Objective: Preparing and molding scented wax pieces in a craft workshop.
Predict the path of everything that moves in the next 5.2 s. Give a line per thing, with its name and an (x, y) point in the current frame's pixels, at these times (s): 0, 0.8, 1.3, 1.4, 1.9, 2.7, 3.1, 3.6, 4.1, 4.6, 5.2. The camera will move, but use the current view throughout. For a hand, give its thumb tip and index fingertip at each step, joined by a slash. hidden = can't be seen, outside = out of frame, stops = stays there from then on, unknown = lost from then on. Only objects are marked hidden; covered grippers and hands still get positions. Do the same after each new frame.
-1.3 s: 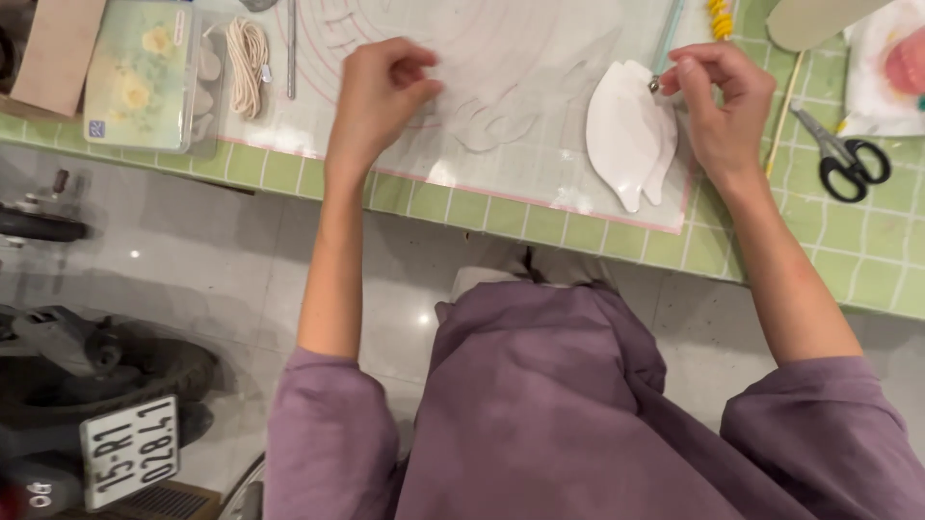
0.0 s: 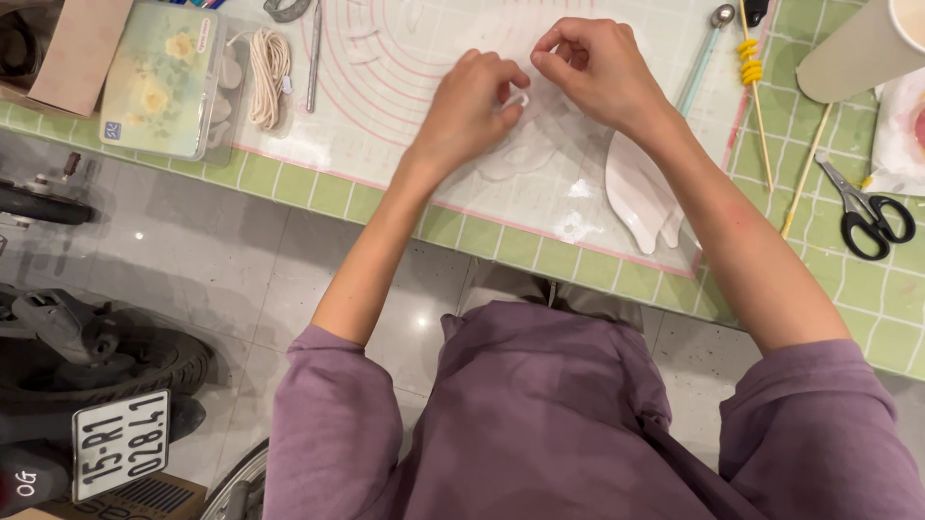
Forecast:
small white wax petal: (517, 100) (481, 111) (474, 114) (474, 111) (471, 111) (480, 102) (478, 93) (487, 99) (498, 106) (512, 115) (638, 135)
left hand: (515, 107)/(519, 89) (484, 119)/(473, 97) (446, 149)/(469, 107) (449, 150)/(468, 108) (452, 143)/(468, 110) (454, 129)/(468, 112) (470, 108)/(475, 94) (480, 107)/(488, 101) (484, 102)/(483, 86) (497, 117)/(487, 88) (622, 127)/(618, 96)
right hand: (540, 57)/(543, 59) (486, 105)/(499, 99) (495, 135)/(480, 103) (493, 140)/(482, 103) (489, 132)/(484, 110) (496, 118)/(490, 94) (544, 108)/(529, 80) (550, 142)/(536, 116) (531, 161)/(523, 128) (535, 151)/(535, 90) (626, 154)/(649, 111)

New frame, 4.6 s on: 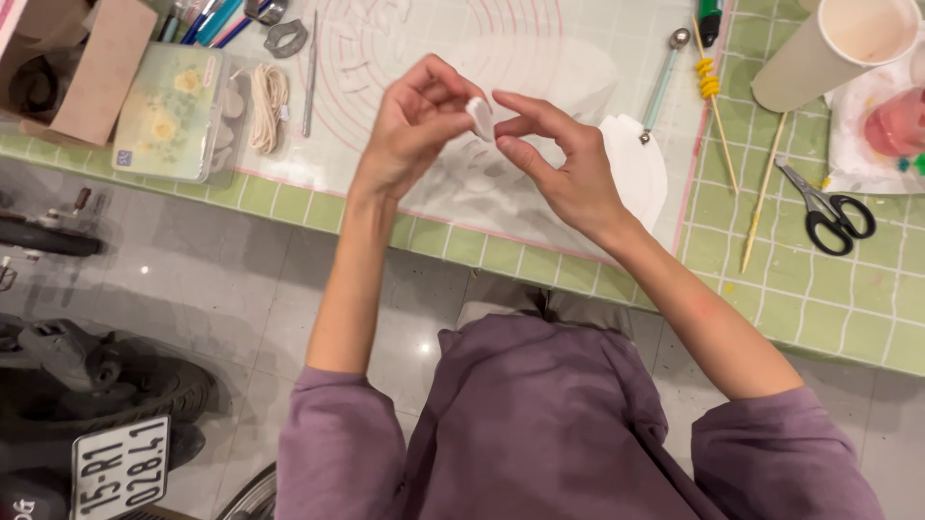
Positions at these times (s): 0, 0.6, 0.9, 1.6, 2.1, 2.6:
small white wax petal: (480, 117) (590, 136) (601, 140) (611, 161) stops
left hand: (466, 119)/(457, 94) (575, 129)/(571, 104) (584, 137)/(576, 117) (597, 157)/(591, 131) (595, 155)/(578, 130) (608, 158)/(579, 137)
right hand: (501, 148)/(498, 95) (582, 154)/(596, 114) (596, 161)/(612, 128) (598, 177)/(617, 145) stops

